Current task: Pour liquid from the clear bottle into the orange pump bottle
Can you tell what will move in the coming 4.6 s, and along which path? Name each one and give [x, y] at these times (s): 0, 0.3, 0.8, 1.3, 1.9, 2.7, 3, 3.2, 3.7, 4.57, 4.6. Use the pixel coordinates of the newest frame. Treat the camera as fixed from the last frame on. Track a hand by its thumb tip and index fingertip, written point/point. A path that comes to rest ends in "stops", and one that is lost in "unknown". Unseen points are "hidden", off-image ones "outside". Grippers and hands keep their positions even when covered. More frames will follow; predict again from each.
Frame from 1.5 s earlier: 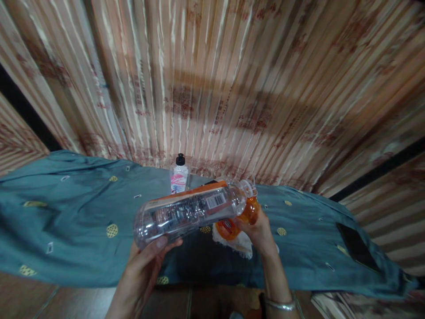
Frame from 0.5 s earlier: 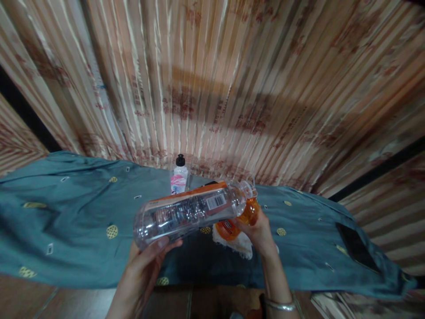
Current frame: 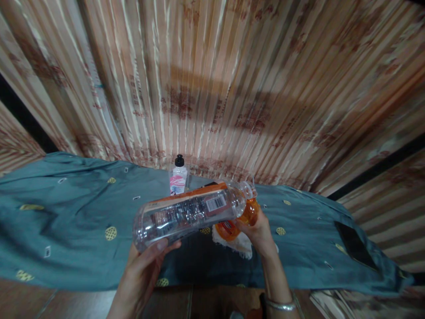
left hand: [172, 232]/[154, 203] [173, 232]/[154, 202] [172, 230]/[157, 204] [170, 230]/[156, 206] [170, 230]/[157, 206] [170, 231]/[160, 209] [171, 231]/[161, 209] [170, 231]/[164, 209] stops

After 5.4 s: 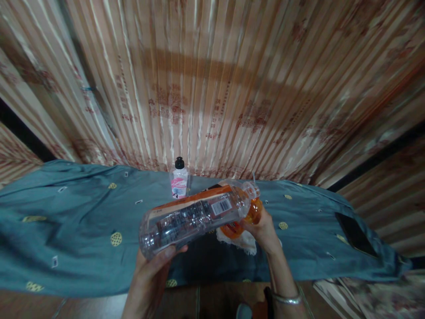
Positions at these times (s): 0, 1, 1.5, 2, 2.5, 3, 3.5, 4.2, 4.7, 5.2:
left hand: [177, 238]/[166, 213] [178, 240]/[166, 212] [177, 241]/[167, 214] [177, 240]/[166, 212] [177, 240]/[164, 211] [177, 239]/[166, 211] [177, 240]/[165, 210] [178, 241]/[158, 207] [177, 240]/[163, 209] [178, 241]/[158, 208]

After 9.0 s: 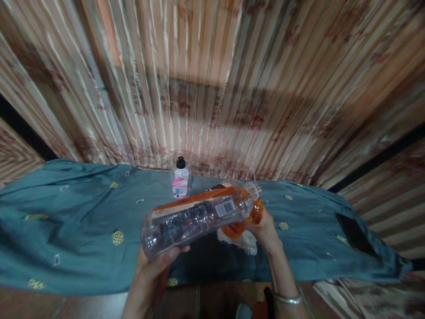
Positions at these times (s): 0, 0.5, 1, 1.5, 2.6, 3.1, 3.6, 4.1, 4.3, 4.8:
left hand: [180, 240]/[161, 208] [180, 240]/[166, 208] [180, 240]/[164, 208] [180, 240]/[165, 208] [180, 240]/[165, 211] [182, 243]/[168, 215] [184, 242]/[161, 213] [185, 245]/[167, 217] stops

